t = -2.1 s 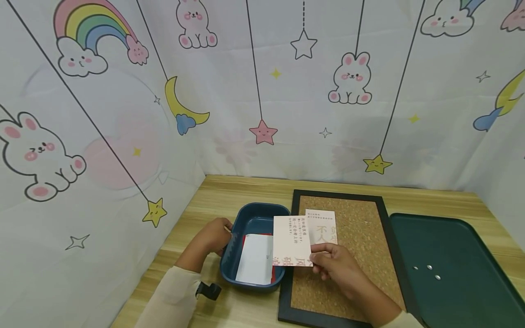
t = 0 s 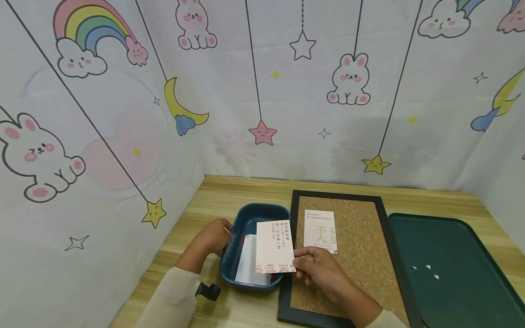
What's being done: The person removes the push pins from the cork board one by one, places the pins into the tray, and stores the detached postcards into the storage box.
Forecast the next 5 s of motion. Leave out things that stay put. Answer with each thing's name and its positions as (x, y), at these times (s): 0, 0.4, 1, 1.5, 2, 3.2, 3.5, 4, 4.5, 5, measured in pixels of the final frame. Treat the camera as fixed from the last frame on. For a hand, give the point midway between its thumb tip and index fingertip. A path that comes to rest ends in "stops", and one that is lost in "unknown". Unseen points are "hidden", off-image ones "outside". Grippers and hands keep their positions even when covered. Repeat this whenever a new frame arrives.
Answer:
pale pink postcard with vertical text and red border print: (275, 246) (272, 248) (269, 250) (268, 256) (255, 246) stops
left hand: (227, 233) (227, 233) (227, 233) (228, 232) (227, 232) (228, 227) (234, 221) (256, 223) (278, 231) (290, 239)
right hand: (288, 256) (285, 257) (282, 258) (280, 258) (282, 259) (292, 255) (296, 253) (304, 250) (313, 247) (320, 246)

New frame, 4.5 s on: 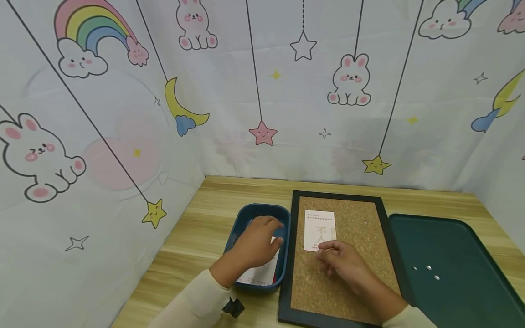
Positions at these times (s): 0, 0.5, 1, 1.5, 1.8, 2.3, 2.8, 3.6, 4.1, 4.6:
left hand: (278, 232) (290, 240) (298, 246) (304, 248) (306, 250) (308, 252) (308, 255) stops
right hand: (313, 248) (320, 247) (324, 243) (328, 242) (330, 242) (329, 246) (329, 248) (330, 252) stops

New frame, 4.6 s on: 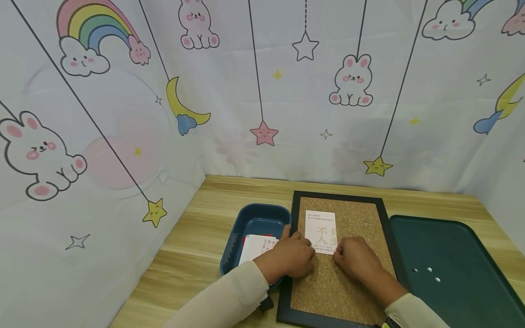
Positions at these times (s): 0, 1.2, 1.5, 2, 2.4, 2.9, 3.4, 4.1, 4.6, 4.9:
small silver push pin: (335, 251) (334, 251) (334, 250) (334, 249) (335, 250) (338, 249) (346, 248) (360, 249) (366, 250) (370, 250)
right hand: (332, 255) (332, 252) (333, 252) (334, 252) (334, 252) (335, 251) (342, 251) (357, 251) (362, 251) (369, 253)

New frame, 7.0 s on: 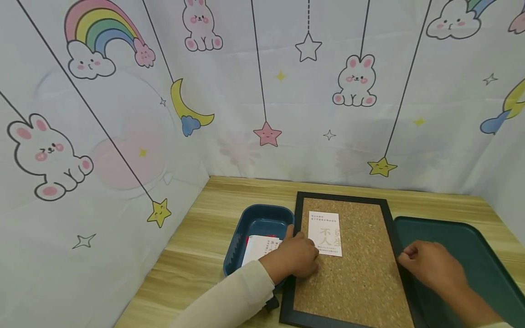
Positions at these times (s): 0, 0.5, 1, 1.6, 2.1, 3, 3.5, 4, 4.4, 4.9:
small silver push pin: (402, 256) (407, 256) (409, 256) hidden hidden (444, 271) stops
right hand: (395, 254) (399, 254) (402, 253) (400, 253) (392, 251) (371, 248) (362, 249) (349, 250) (340, 253) (336, 256)

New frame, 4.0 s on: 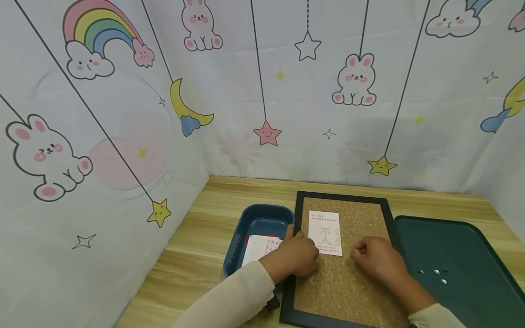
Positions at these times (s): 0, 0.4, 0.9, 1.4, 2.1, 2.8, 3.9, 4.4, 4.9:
left hand: (313, 260) (313, 259) (312, 260) (312, 259) (312, 260) (312, 255) (252, 214) (240, 217) (233, 224)
right hand: (350, 249) (340, 253) (336, 256) (336, 253) (335, 248) (335, 248) (340, 244) stops

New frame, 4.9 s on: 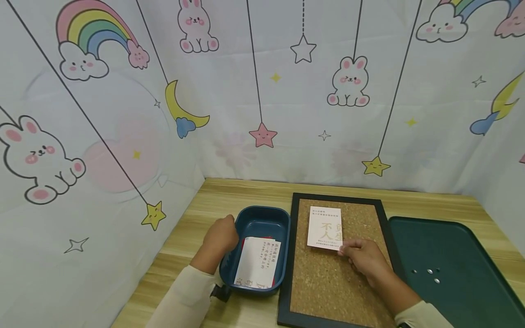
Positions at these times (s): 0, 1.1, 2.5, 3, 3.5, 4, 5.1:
pale pink postcard with large gold characters: (325, 228) (323, 226) (308, 228) (304, 231) (300, 234) (295, 236) (281, 241)
right hand: (335, 246) (334, 244) (321, 246) (317, 249) (312, 253) (307, 253) (293, 259)

